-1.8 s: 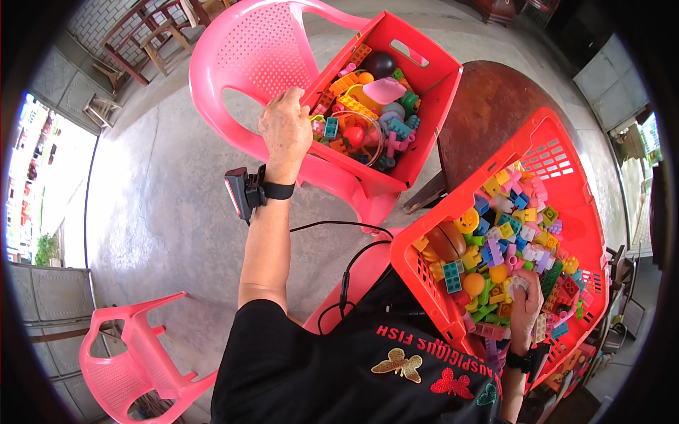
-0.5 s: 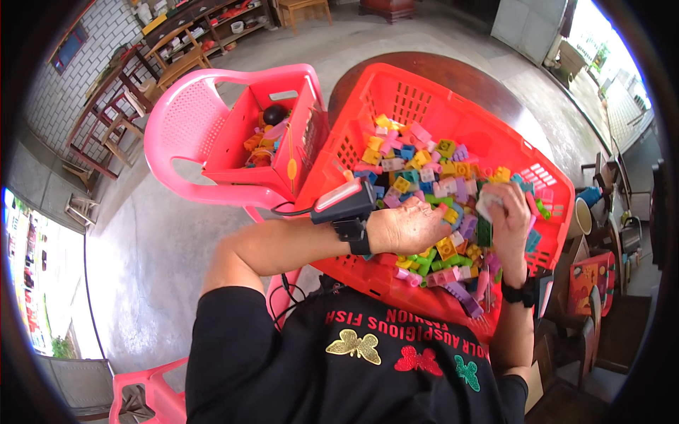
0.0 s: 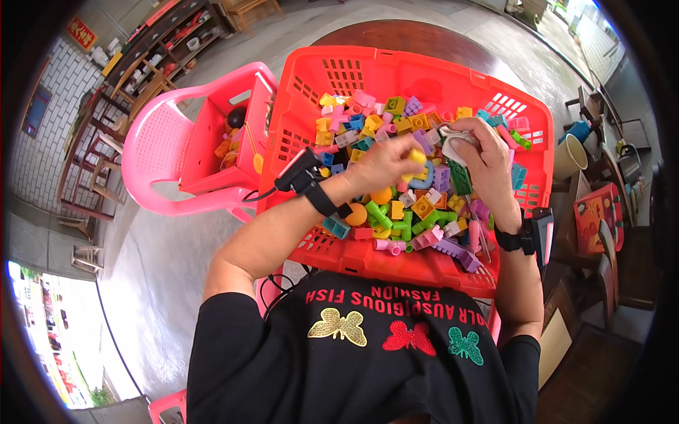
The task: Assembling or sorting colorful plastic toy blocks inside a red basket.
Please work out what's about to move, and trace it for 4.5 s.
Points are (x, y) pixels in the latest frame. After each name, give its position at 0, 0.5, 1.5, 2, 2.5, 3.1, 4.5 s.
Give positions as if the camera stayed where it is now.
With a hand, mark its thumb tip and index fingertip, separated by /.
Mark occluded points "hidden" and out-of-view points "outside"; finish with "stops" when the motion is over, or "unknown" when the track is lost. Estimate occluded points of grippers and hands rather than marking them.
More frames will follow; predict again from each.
white wiping cloth: (456, 145) (422, 169) (425, 153) (422, 162) (416, 170) (424, 166) (424, 167)
yellow toy block: (418, 159) (422, 189) (418, 173) (409, 163) (402, 144) (410, 165) (411, 158)
left hand: (415, 174)/(420, 160) (422, 198)/(425, 182) (419, 188)/(418, 159) (412, 176)/(405, 149) (402, 149)/(402, 129) (406, 163)/(414, 147) (410, 159)/(415, 145)
right hand: (458, 145)/(455, 129) (420, 168)/(419, 161) (432, 160)/(424, 149) (427, 162)/(412, 162) (422, 172)/(415, 166) (426, 176)/(424, 159) (429, 175)/(425, 165)

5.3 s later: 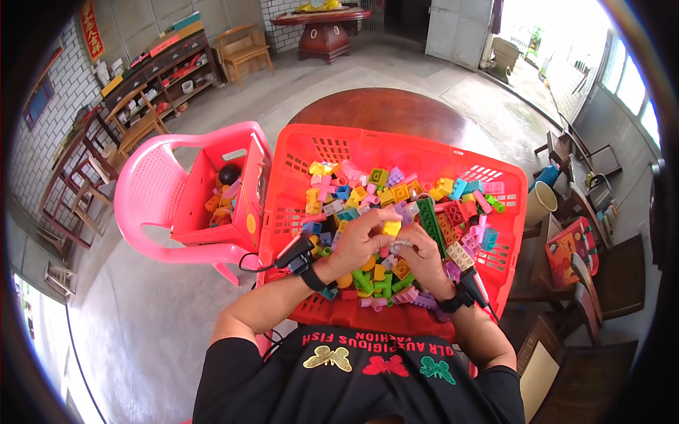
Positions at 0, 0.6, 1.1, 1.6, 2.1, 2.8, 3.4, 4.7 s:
white wiping cloth: (400, 245) (394, 246) (391, 248) (414, 229) (406, 234) (408, 232) (403, 238) (396, 239)
yellow toy block: (392, 228) (390, 226) (386, 232) (401, 236) (394, 229) (395, 235) (391, 236) (383, 241)
left hand: (393, 239)/(397, 220) (391, 240)/(399, 222) (384, 223)/(393, 218) (398, 248)/(403, 240) (388, 236)/(392, 214) (398, 252)/(394, 225) (399, 251)/(396, 226) (396, 255)/(393, 231)
right hand: (399, 247)/(394, 240) (396, 247)/(389, 236) (394, 252)/(392, 237) (407, 233)/(406, 232) (396, 238)/(398, 234) (405, 233)/(398, 235) (400, 236)/(397, 237) (396, 240)/(392, 227)

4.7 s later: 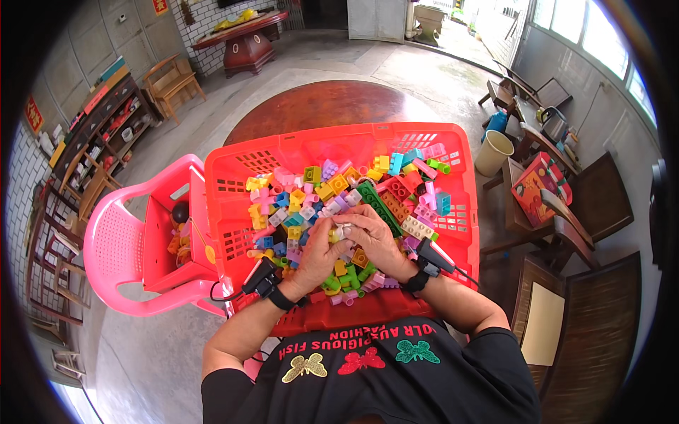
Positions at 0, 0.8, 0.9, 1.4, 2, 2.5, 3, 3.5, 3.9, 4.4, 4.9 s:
white wiping cloth: (345, 230) (352, 236) (351, 233) (358, 230) (349, 235) (345, 240) (343, 239) (348, 230) (348, 231) (350, 236) (348, 251)
yellow toy block: (334, 235) (338, 240) (337, 238) (348, 241) (345, 255) (344, 252) (343, 249) (342, 246) (338, 246) (341, 249) (323, 233)
left hand: (351, 246)/(341, 223) (353, 250)/(341, 215) (352, 247)/(336, 212) (357, 254)/(347, 215) (360, 266)/(347, 214) (349, 256)/(345, 209) (358, 258)/(340, 207) (353, 257)/(341, 210) (359, 253)/(344, 211) (355, 261)/(349, 215) (351, 250)/(332, 216)
right hand: (346, 231)/(337, 219) (354, 218)/(351, 219) (354, 217)/(352, 218) (355, 216)/(355, 220) (342, 240)/(345, 234) (338, 240)/(342, 235) (343, 242)/(347, 236) (343, 237)/(348, 231) (342, 235)/(348, 228) (344, 228)/(345, 223) (346, 241)/(342, 237)

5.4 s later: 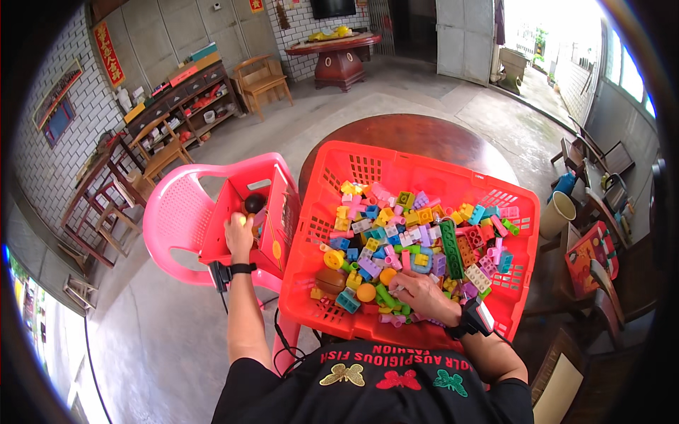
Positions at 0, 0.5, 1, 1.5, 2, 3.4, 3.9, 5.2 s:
white wiping cloth: (425, 272) (436, 262) (446, 251) (434, 261) (434, 259) (425, 255) (430, 257) (425, 259)
left hand: (251, 219)/(241, 217) (270, 189)/(262, 177) (423, 275)/(429, 254) (410, 293)/(422, 280) (425, 273)/(423, 263) (422, 267)/(423, 248) stops
right hand: (399, 291)/(396, 286) (395, 295)/(394, 285) (441, 257)/(443, 241) (437, 259)/(434, 251) (433, 261)/(432, 254) (427, 261)/(424, 253) stops

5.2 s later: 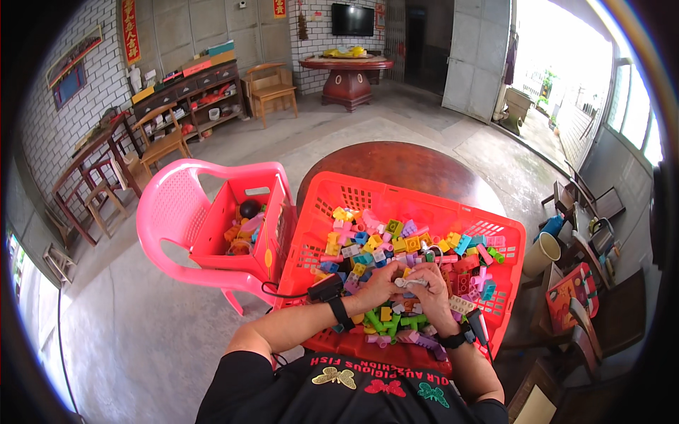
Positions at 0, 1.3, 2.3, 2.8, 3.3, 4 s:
small yellow toy block: (406, 273) (407, 289) (407, 295) (406, 294) (406, 290) (406, 296)
left hand: (408, 287)/(408, 272) (413, 297)/(413, 280) (410, 307)/(412, 274) (411, 305)/(412, 270) (414, 301)/(414, 270) (408, 301)/(417, 266)

